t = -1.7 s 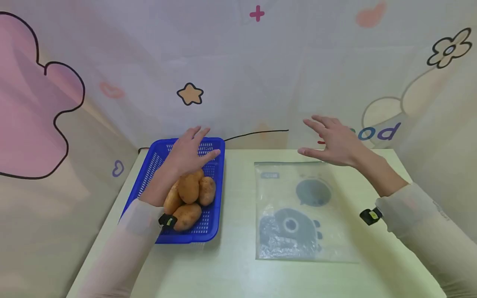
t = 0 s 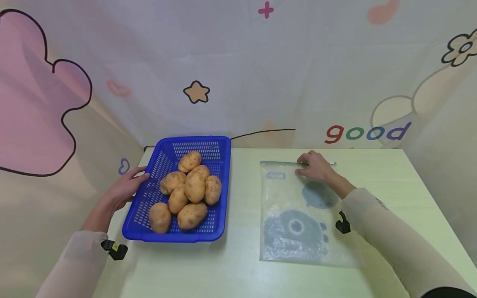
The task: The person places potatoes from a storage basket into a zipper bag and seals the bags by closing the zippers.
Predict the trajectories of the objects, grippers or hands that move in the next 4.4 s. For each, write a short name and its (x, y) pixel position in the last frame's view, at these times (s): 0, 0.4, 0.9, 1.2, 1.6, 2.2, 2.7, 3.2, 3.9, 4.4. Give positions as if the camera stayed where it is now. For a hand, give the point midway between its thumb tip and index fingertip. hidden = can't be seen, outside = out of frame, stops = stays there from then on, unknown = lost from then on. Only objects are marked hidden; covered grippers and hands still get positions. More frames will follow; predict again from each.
translucent zipper bag with blue print: (307, 213) (307, 212) (306, 212) (308, 212) (310, 209) (297, 204) (277, 204) (270, 205) (265, 207) (260, 207)
right hand: (295, 165) (295, 166) (294, 167) (294, 167) (296, 163) (283, 155) (256, 161) (248, 165) (236, 170) (226, 174)

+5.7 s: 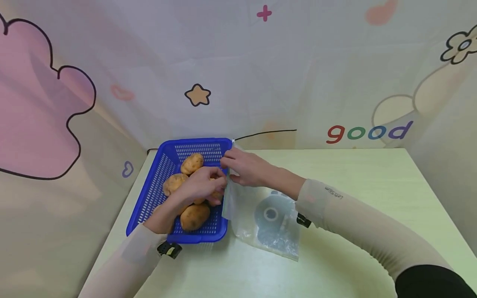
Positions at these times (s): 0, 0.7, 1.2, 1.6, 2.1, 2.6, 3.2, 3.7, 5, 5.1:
left hand: (229, 180) (233, 172) (242, 168) (241, 170) (240, 171) (240, 170) (237, 164) (244, 168) (247, 154) (246, 157)
right hand: (231, 172) (242, 163) (240, 166) (240, 168) (240, 170) (241, 170) (246, 165) (256, 135) (254, 143) (255, 141)

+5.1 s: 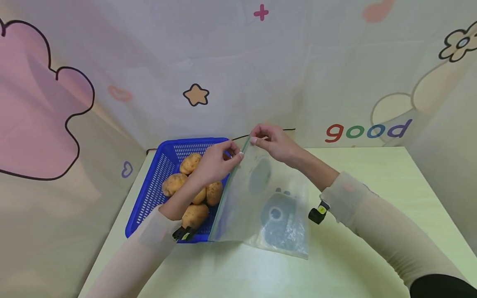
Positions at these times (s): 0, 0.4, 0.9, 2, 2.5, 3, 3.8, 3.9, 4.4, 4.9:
translucent zipper bag with blue print: (262, 202) (270, 190) (275, 191) (276, 196) (276, 190) (268, 183) (267, 189) (267, 188) (266, 185) (266, 184)
left hand: (244, 156) (237, 181) (239, 199) (247, 164) (243, 165) (227, 167) (223, 170) stops
right hand: (253, 141) (272, 127) (274, 127) (251, 155) (260, 161) (284, 153) (276, 155) (274, 154) (263, 158) (256, 163)

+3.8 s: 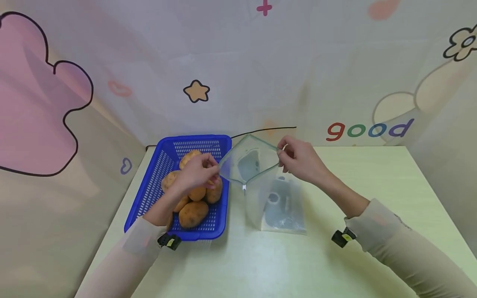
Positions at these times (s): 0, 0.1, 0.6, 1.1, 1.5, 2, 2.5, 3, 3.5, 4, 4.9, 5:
oval yellow potato: (197, 191) (197, 191) (197, 191) (197, 191) (197, 191) (197, 191) (194, 184) (226, 160) (268, 190) stops
speckled oval potato: (214, 191) (214, 191) (214, 191) (214, 191) (214, 191) (214, 191) (214, 191) (214, 191) (214, 191) (214, 191) (207, 169) (212, 161)
left hand: (223, 168) (224, 168) (224, 168) (222, 168) (220, 169) (205, 170) (203, 173) (232, 153) (240, 156) (219, 172) (215, 164) (218, 157)
right hand: (278, 153) (275, 153) (265, 157) (258, 161) (255, 158) (258, 158) (259, 160) (257, 160) (256, 160) (259, 159) stops

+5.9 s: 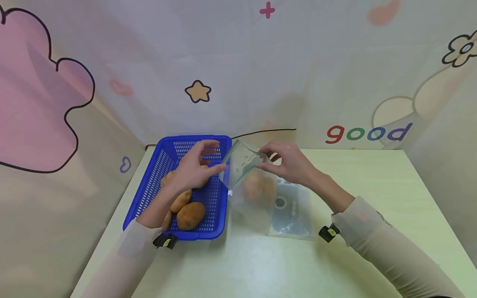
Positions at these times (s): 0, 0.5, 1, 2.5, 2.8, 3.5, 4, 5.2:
slim yellow potato: (181, 199) (181, 199) (181, 196) (239, 167) stops
oblong blemished potato: (192, 159) (192, 159) (192, 159) (192, 159) (192, 159) (197, 163) (198, 158) (245, 155)
left hand: (225, 154) (200, 173) (193, 184) (232, 156) (214, 146) (201, 156) (204, 154) (248, 155)

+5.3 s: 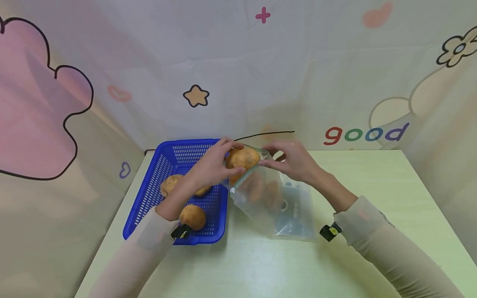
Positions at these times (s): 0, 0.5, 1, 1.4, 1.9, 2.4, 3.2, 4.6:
translucent zipper bag with blue print: (268, 196) (269, 195) (272, 193) (255, 165) (269, 161) (270, 167) (260, 172) (258, 173)
plump yellow potato: (202, 189) (202, 189) (202, 189) (202, 189) (202, 189) (202, 189) (202, 189) (195, 169)
left hand: (247, 159) (228, 161) (233, 173) (230, 142) (231, 139) (229, 157) (205, 163) (208, 162)
right hand: (261, 159) (263, 157) (267, 157) (286, 138) (294, 118) (273, 128) (252, 137) (249, 140)

